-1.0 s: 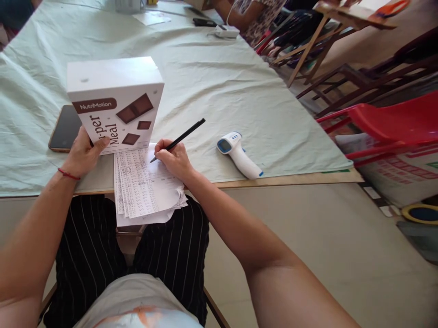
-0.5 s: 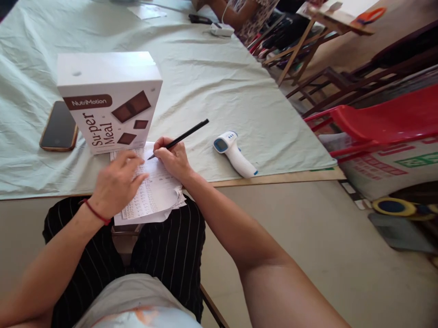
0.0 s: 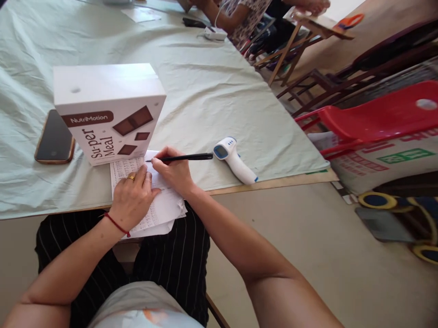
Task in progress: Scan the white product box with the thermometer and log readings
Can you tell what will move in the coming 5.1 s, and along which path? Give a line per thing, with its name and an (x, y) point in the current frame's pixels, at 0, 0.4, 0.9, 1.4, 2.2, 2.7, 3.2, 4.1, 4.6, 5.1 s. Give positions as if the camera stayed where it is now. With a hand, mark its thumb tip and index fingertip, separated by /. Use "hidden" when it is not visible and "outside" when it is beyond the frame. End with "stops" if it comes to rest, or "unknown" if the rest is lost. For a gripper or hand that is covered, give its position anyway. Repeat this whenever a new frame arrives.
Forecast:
black pen: (179, 159) (179, 160) (177, 161) (177, 162) (178, 160) (178, 161) (181, 160) (180, 159) (183, 162) (151, 159)
left hand: (156, 187)/(148, 174) (155, 185)/(149, 174) (154, 186)/(150, 174) (154, 185)/(149, 173) (153, 185)/(150, 174) (154, 185)/(149, 173) (153, 186)/(149, 174) (154, 185)/(151, 175) (114, 156)/(85, 152) (109, 147)/(80, 125)
right hand: (153, 161)/(157, 163) (152, 161)/(156, 165) (151, 162)/(155, 166) (151, 163)/(156, 167) (153, 162)/(157, 166) (154, 162)/(158, 166) (156, 160)/(160, 165) (156, 160)/(158, 165) (159, 151)/(158, 150) (160, 154)/(151, 136)

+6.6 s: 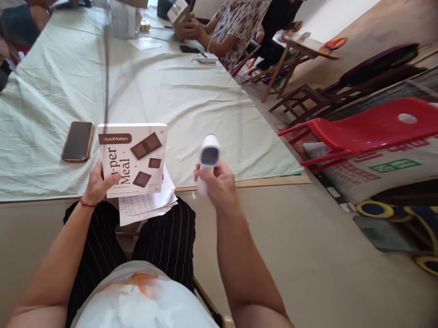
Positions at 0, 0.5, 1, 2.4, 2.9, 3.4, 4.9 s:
white and blue infrared thermometer: (208, 161) (150, 200) (146, 203) (147, 203) (148, 203) (149, 204) (195, 166)
right hand: (195, 171)/(199, 166) (133, 211)/(141, 212) (128, 218)/(135, 219) (129, 217)/(136, 217) (129, 216)/(137, 218) (129, 219)/(136, 218) (176, 182)/(180, 174)

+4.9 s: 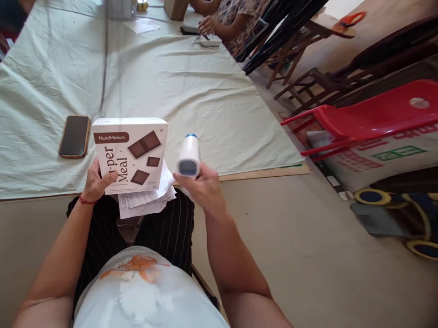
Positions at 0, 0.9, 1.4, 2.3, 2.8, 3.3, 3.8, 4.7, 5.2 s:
white Super Meal product box: (131, 155) (112, 150) (109, 120) (101, 129) (95, 130) (120, 120) (127, 119) stops
black pen: hidden (151, 144) (161, 152) (159, 152) (159, 155) (158, 158) (157, 159) (174, 164) (172, 158)
black smartphone in brown case: (75, 137) (75, 137) (75, 137) (75, 137) (62, 146) (72, 138) stops
left hand: (118, 174)/(115, 157) (100, 170)/(101, 157) (105, 143)/(93, 128) (93, 150)/(85, 136) (89, 153)/(82, 139) (112, 143)/(98, 122) unknown
right hand: (170, 176)/(175, 168) (147, 160)/(142, 157) (160, 166)/(152, 157) (154, 163)/(150, 155) (154, 166)/(149, 159) (152, 169)/(146, 161) (150, 170)/(146, 162) (168, 166)/(167, 159) (149, 160)/(153, 161)

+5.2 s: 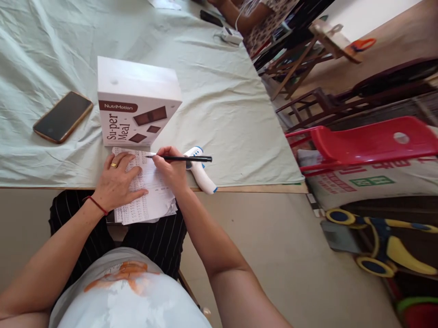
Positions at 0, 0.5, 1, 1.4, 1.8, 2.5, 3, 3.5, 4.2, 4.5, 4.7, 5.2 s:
white Super Meal product box: (137, 103) (137, 103) (137, 103) (137, 103) (137, 103) (137, 103) (137, 103) (137, 103) (137, 103) (135, 102) (109, 76) (127, 104)
black pen: (179, 158) (174, 167) (172, 167) (174, 166) (173, 167) (174, 166) (176, 165) (176, 165) (165, 171) (165, 168) (164, 162) (160, 157)
left hand: (144, 189)/(139, 173) (144, 189)/(143, 172) (144, 189)/(143, 172) (144, 189)/(143, 171) (144, 188)/(142, 171) (144, 188)/(142, 170) (145, 188)/(142, 170) (144, 188)/(142, 171) (120, 144)/(98, 125) (124, 139)/(108, 113) (114, 128)/(90, 108) (118, 138)/(110, 121)
right hand: (153, 157)/(157, 158) (151, 165)/(153, 168) (150, 165)/(153, 168) (152, 165)/(155, 168) (152, 166)/(154, 168) (153, 165)/(156, 168) (155, 164)/(158, 168) (155, 164)/(157, 167) (158, 159)/(154, 155) (157, 157)/(154, 157) (155, 151)/(154, 152) (159, 149)/(152, 141)

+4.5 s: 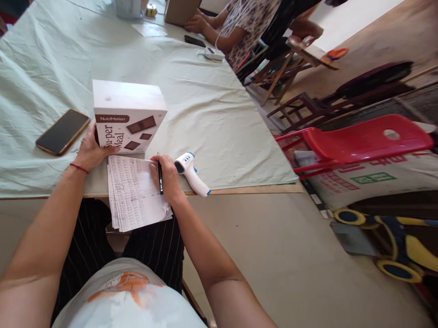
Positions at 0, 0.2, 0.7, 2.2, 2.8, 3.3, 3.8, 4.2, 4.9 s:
white Super Meal product box: (128, 117) (105, 98) (120, 119) (127, 150) (125, 149) (126, 152) stops
black pen: (160, 174) (159, 168) (156, 165) (162, 172) stops
white and blue infrared thermometer: (192, 173) (192, 173) (192, 173) (200, 172) (142, 200) (139, 205) stops
left hand: (121, 149)/(106, 126) (111, 139)/(90, 123) (114, 148)/(107, 134) (112, 176)/(106, 156) (113, 175)/(107, 158) (109, 178)/(105, 156) (110, 184)/(108, 156) (111, 185)/(109, 160) (111, 184)/(109, 160)
right hand: (152, 164)/(150, 164) (150, 159)/(149, 160) (154, 157)/(147, 150) (182, 186)/(182, 180) (126, 216)/(131, 205) (121, 220)/(126, 210) (117, 223)/(124, 214) (117, 223)/(123, 216) (117, 222)/(124, 219)

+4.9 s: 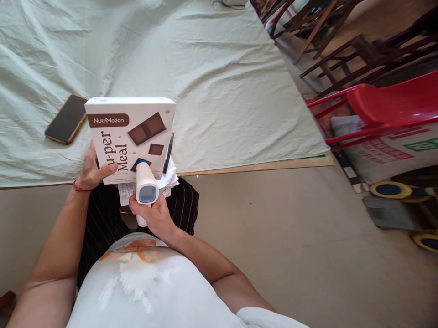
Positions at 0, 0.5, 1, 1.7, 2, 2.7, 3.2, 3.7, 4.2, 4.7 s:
white Super Meal product box: (130, 138) (130, 139) (130, 140) (128, 140) (126, 141) (118, 135) (91, 103) (94, 110) stops
black pen: (168, 152) (168, 152) (168, 152) (168, 152) (168, 152) (168, 152) (168, 152) (163, 157) (183, 140) (169, 144)
white and blue infrared thermometer: (145, 190) (146, 189) (146, 188) (205, 167) (196, 171) (198, 144) (207, 152) stops
left hand: (118, 169)/(114, 145) (119, 171)/(114, 144) (119, 169)/(113, 142) (117, 166)/(111, 143) (116, 165)/(109, 142) (113, 161)/(102, 141) (99, 140)/(75, 115) (95, 144)/(69, 126) (152, 179)/(151, 160) (150, 179)/(151, 162)
right hand: (127, 203)/(134, 200) (128, 202)/(134, 199) (128, 203)/(134, 200) (192, 174)/(187, 165) (183, 178)/(180, 169) (192, 154)/(197, 146) (177, 148)/(168, 144) (172, 151)/(164, 154) (161, 135)/(164, 135) (150, 144)/(151, 143)

